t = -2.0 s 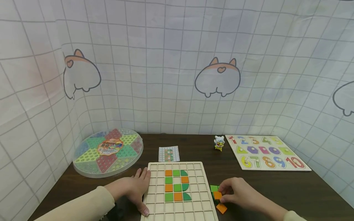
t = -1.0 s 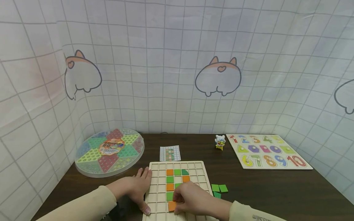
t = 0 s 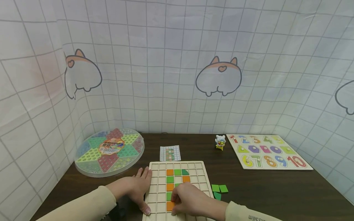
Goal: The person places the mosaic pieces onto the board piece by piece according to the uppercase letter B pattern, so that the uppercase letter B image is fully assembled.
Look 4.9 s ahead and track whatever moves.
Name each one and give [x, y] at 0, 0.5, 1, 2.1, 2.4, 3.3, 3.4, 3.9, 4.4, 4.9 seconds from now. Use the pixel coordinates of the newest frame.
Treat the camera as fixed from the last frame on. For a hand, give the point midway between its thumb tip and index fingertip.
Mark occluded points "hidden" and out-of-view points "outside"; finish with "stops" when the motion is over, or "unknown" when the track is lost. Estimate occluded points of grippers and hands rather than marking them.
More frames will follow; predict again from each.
light green square tile: [224, 188] [224, 188] [224, 188] [224, 188] [223, 188] [217, 189] [212, 190] [192, 198] [173, 215] [171, 216]
right hand: [172, 205] [172, 204] [172, 203] [220, 180] [222, 186] [215, 188] [211, 189] [192, 199] [174, 213] [173, 215]

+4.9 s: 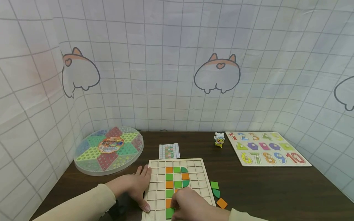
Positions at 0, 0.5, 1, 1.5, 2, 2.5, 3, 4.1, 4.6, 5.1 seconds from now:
orange square tile: [222, 203] [222, 203] [222, 203] [222, 203] [222, 203] [222, 203] [225, 205] [189, 205] [181, 212] [180, 213]
right hand: [172, 212] [172, 214] [171, 211] [171, 212] [192, 195] [217, 198] [222, 202] [188, 203] [181, 210] [179, 212]

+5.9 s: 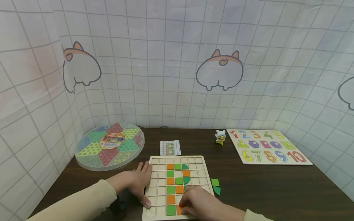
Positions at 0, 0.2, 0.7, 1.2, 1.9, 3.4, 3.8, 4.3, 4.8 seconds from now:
light green square tile: [215, 182] [215, 182] [215, 182] [215, 182] [215, 183] [206, 186] [194, 195] [189, 198] [190, 199]
right hand: [179, 206] [179, 206] [180, 205] [184, 199] [215, 178] [206, 184] [196, 194] [191, 197] [190, 198]

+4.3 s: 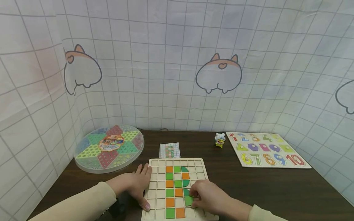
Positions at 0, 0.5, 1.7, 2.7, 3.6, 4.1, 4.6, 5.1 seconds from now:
dark green quarter-circle tile: hidden hidden hidden [215, 192] [216, 192] [208, 193] [203, 196] [201, 198]
right hand: [190, 199] [190, 200] [189, 199] [213, 190] [214, 190] [204, 191] [200, 195] [195, 194]

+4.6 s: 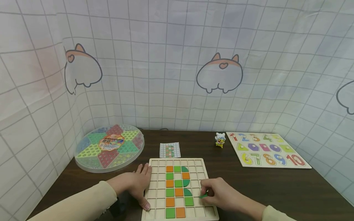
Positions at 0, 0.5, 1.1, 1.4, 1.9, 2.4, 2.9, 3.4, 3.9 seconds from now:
dark green quarter-circle tile: [204, 196] [202, 198] [201, 198] [197, 207] [190, 212] [189, 212] [189, 212] [189, 212] hidden
right hand: [200, 195] [195, 194] [195, 190] [193, 197] [190, 203] [189, 204] [189, 207] [189, 208] unknown

